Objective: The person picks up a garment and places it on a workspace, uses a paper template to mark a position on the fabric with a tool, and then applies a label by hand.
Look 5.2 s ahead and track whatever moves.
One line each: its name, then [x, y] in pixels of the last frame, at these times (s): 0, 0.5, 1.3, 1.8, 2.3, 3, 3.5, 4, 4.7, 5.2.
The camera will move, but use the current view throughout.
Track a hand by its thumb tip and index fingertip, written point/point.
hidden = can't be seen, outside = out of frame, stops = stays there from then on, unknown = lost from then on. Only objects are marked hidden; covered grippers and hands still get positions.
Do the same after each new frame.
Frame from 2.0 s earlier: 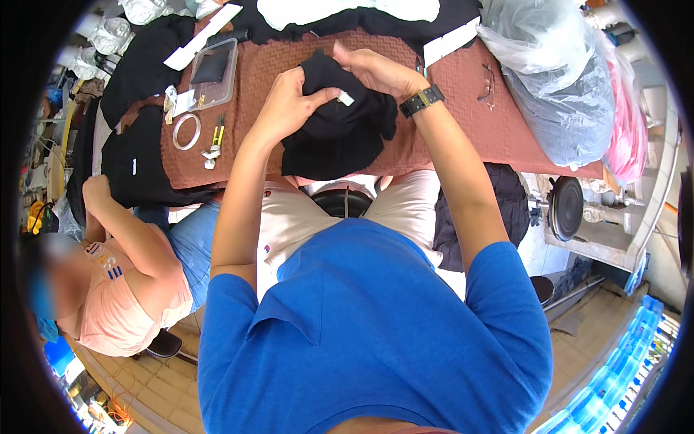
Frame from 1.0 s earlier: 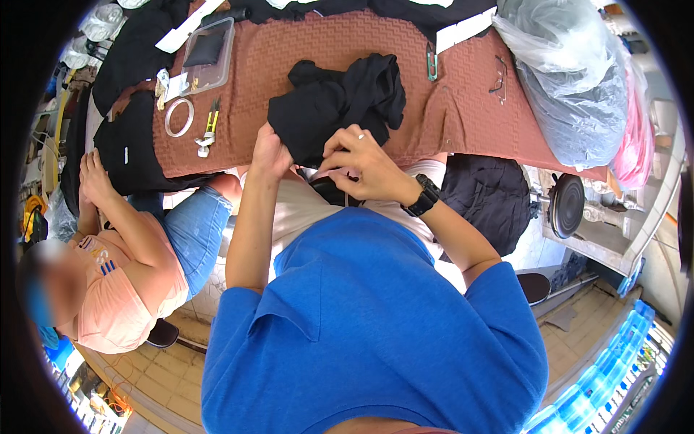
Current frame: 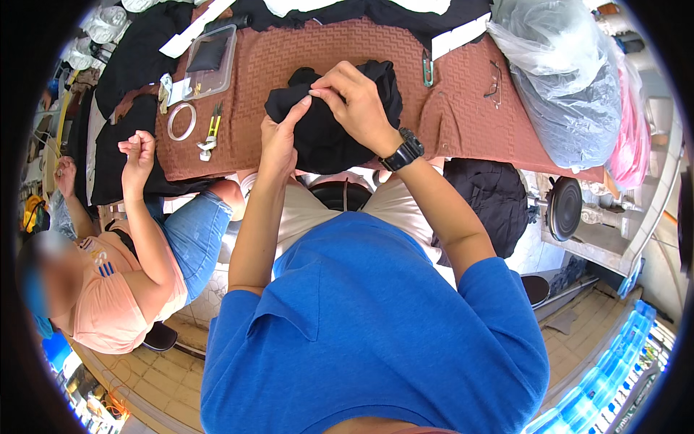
black garment: [327, 125] [341, 107] [339, 111] [339, 109] [348, 106] [352, 105] [345, 99] [342, 102] stops
sewing needle with thread: [310, 91] hidden hidden hidden hidden hidden [343, 62] [341, 63] [335, 66] [334, 65]
left hand: [306, 101]/[304, 92] [280, 103]/[312, 106] [352, 121]/[341, 110] [355, 119]/[354, 118] [337, 72]/[344, 66] [344, 57]/[353, 57] [325, 55]/[344, 57] stops
right hand: [318, 91]/[320, 85] [278, 182]/[276, 174] [286, 258]/[282, 249] [260, 292]/[263, 279] [272, 286]/[268, 277] [366, 80]/[370, 78] [346, 74]/[347, 69] [343, 75]/[345, 70] stops

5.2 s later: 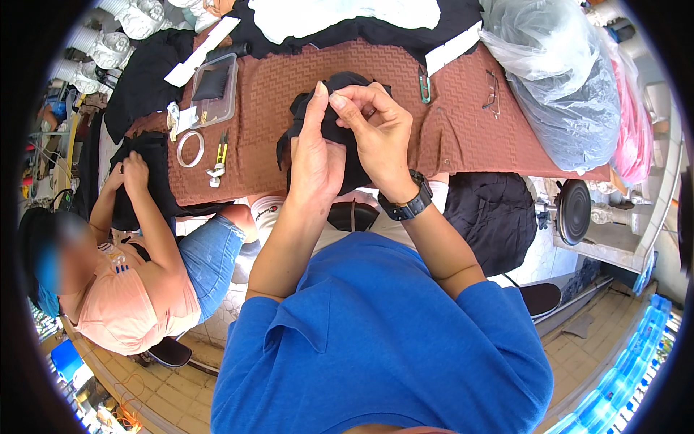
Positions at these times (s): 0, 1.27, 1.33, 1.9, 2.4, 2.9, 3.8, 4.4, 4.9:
black garment: [340, 132] [337, 135] [336, 135] [339, 138] [343, 140] [347, 143] [341, 149] [336, 133] [336, 148]
sewing needle with thread: [329, 93] hidden hidden [336, 94] [333, 98] [349, 94] [334, 106] [332, 99] [331, 94]
left hand: [317, 88]/[336, 89] [305, 108]/[334, 92] [306, 107]/[336, 92] [305, 104]/[330, 96] [324, 105]/[332, 95] [349, 111]/[348, 101] [341, 111]/[347, 103] [336, 108]/[344, 102] [327, 106]/[334, 103]
right hand: [333, 101]/[334, 97] [338, 104]/[347, 101] [337, 104]/[345, 103] [346, 111]/[348, 107] [347, 111]/[349, 109] [357, 87]/[362, 85] [347, 110]/[351, 109] [343, 154]/[354, 147] [341, 121]/[348, 99]

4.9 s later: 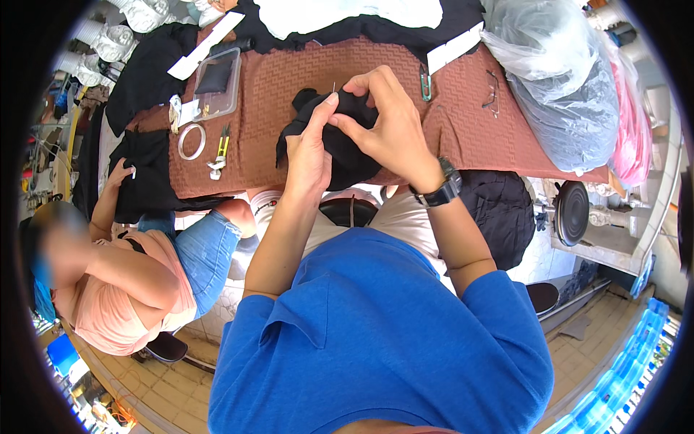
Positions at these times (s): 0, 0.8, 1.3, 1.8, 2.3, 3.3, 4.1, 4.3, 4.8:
black garment: [338, 139] [348, 128] [344, 132] [344, 111] stops
green thread snips: [425, 84] [425, 84] [420, 77] [417, 74] [374, 120] [325, 140] [328, 143] [356, 125] [420, 91]
left hand: [330, 99]/[336, 97] [342, 129]/[340, 129] [331, 132]/[335, 133] [326, 109]/[314, 109] [310, 108]/[310, 110] [304, 122]/[310, 124] [311, 125]/[316, 127] [303, 123]/[308, 125] [320, 126]/[320, 126]
right hand: [343, 114]/[350, 93] outside [370, 23]/[369, 23] [416, 80]/[426, 77] [376, 110]/[374, 111] [327, 128]/[318, 150] [325, 128]/[321, 150] [341, 122]/[337, 138] [336, 133]/[335, 122]

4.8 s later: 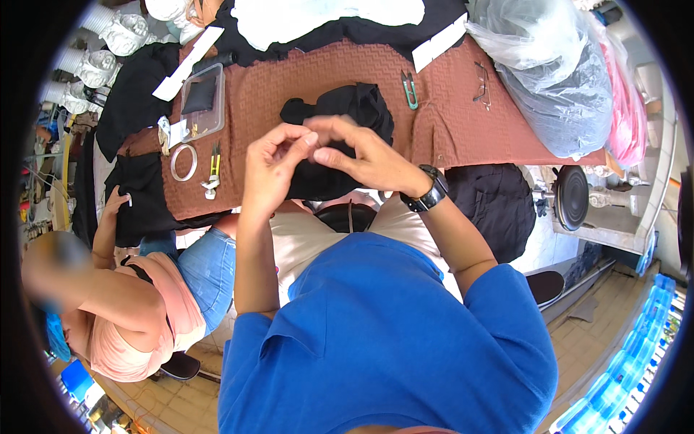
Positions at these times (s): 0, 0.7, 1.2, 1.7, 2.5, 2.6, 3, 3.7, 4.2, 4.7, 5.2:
sewing needle with thread: hidden hidden [318, 145] [326, 136] [327, 153] [333, 145] [335, 154] [336, 143] hidden hidden hidden
left hand: [309, 138]/[310, 138] [283, 172]/[287, 142] [320, 175]/[321, 129] [316, 153]/[315, 151] [320, 152]/[317, 152] [328, 156]/[325, 155] [330, 152]/[327, 152] [335, 144]/[333, 138] [332, 157]/[330, 152] [305, 160]/[303, 156] [320, 174]/[319, 171]
right hand: [327, 144]/[325, 132] [359, 126]/[356, 123] [329, 155]/[319, 149] [333, 147]/[328, 140] [333, 160]/[332, 154] [337, 157]/[335, 152] [341, 162]/[340, 157] [339, 150]/[339, 143] [364, 133]/[361, 131] [441, 105]/[436, 102] [451, 100]/[448, 98]

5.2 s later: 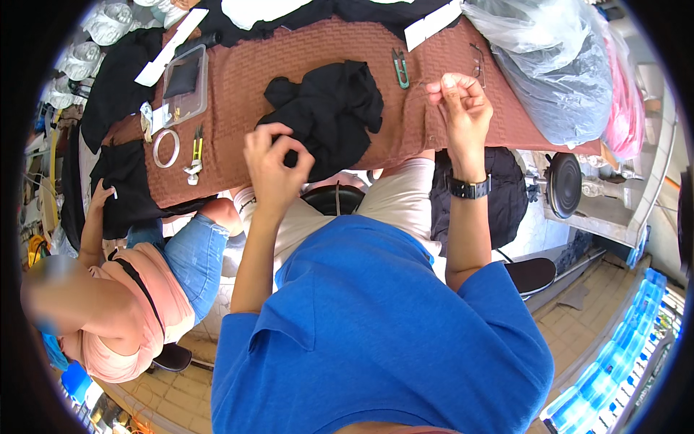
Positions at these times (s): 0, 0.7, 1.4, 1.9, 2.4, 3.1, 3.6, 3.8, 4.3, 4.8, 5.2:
black garment: [323, 115] [323, 115] [323, 115] [323, 115] [323, 115] [306, 131] [287, 116] [301, 126] [280, 96] [302, 50] [321, 100]
left hand: [305, 155]/[303, 153] [329, 168]/[331, 157] unknown
right hand: [443, 78]/[440, 76] [417, 70]/[414, 68] [417, 70]/[413, 68] [417, 68]/[418, 63] [414, 64]/[421, 60] [338, 116]/[340, 106] [402, 36]/[353, 49] [376, 71]/[364, 65] [475, 11]/[457, 6] outside [447, 96]/[449, 84]

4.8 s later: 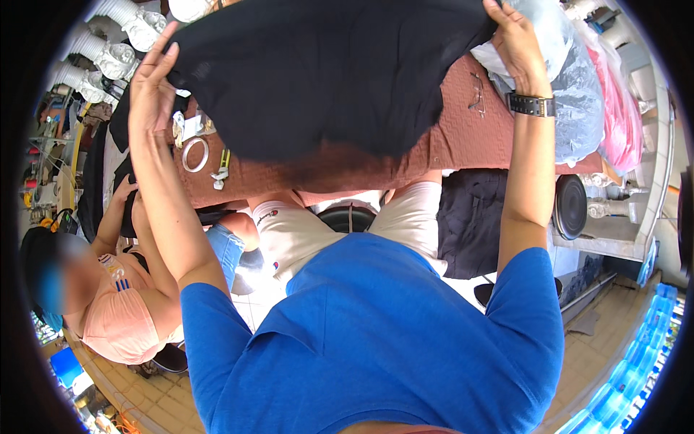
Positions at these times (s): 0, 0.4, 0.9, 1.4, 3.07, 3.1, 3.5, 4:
black garment: [325, 76] [339, 123] [341, 145] stops
small white tape piece: hidden [377, 102] [376, 118] [376, 120] [408, 119] [402, 121] [392, 143] [393, 138]
left hand: [175, 48]/[177, 30] [237, 175]/[237, 145] [301, 148]/[300, 130] [363, 127]/[361, 104] [367, 120]/[368, 114] [370, 120]/[371, 115] [373, 121]/[375, 118] [366, 117]/[370, 107]
right hand: [488, 2]/[475, 1] [448, 122]/[450, 111] [407, 123]/[405, 115] [378, 115]/[376, 111] [410, 120]/[415, 118] [405, 123]/[410, 121] [397, 141]/[399, 137] [396, 139]/[401, 136]

